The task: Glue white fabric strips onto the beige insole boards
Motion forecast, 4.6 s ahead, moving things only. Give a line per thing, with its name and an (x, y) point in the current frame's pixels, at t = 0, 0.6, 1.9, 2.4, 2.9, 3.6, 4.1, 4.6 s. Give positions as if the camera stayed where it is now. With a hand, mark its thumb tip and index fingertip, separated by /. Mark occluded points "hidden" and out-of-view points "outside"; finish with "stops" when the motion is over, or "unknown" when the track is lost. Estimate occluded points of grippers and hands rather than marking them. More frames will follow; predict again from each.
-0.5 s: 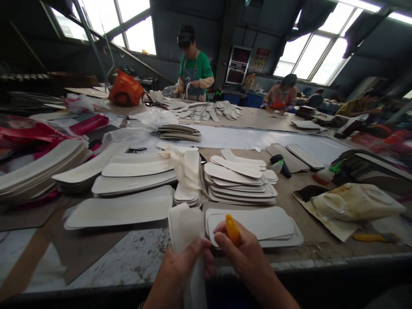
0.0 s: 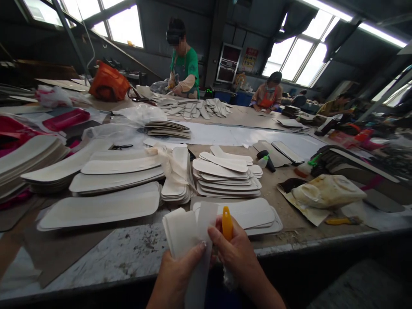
bundle of white fabric strips: (185, 245) (171, 232) (181, 220) (181, 222) (181, 225) (179, 225) (175, 227) (170, 230)
yellow hand tool: (227, 223) (230, 209) (266, 209) (266, 207) (281, 203) (282, 223) (284, 211) (287, 216)
single white fabric strip: (205, 240) (226, 226) (229, 217) (226, 220) (232, 214) (232, 218) (223, 213) (228, 218)
beige insole board: (237, 214) (237, 214) (237, 214) (237, 214) (236, 213) (235, 217) (228, 210) (230, 218)
left hand: (210, 240)/(207, 237) (197, 223)/(188, 223) (202, 225)/(194, 238) unknown
right hand: (209, 226)/(214, 233) (224, 219)/(234, 224) (266, 211)/(267, 215) (270, 210)/(270, 210) (271, 204)/(270, 199) (272, 217)/(275, 225) (270, 208)/(274, 218) (268, 214)/(272, 227)

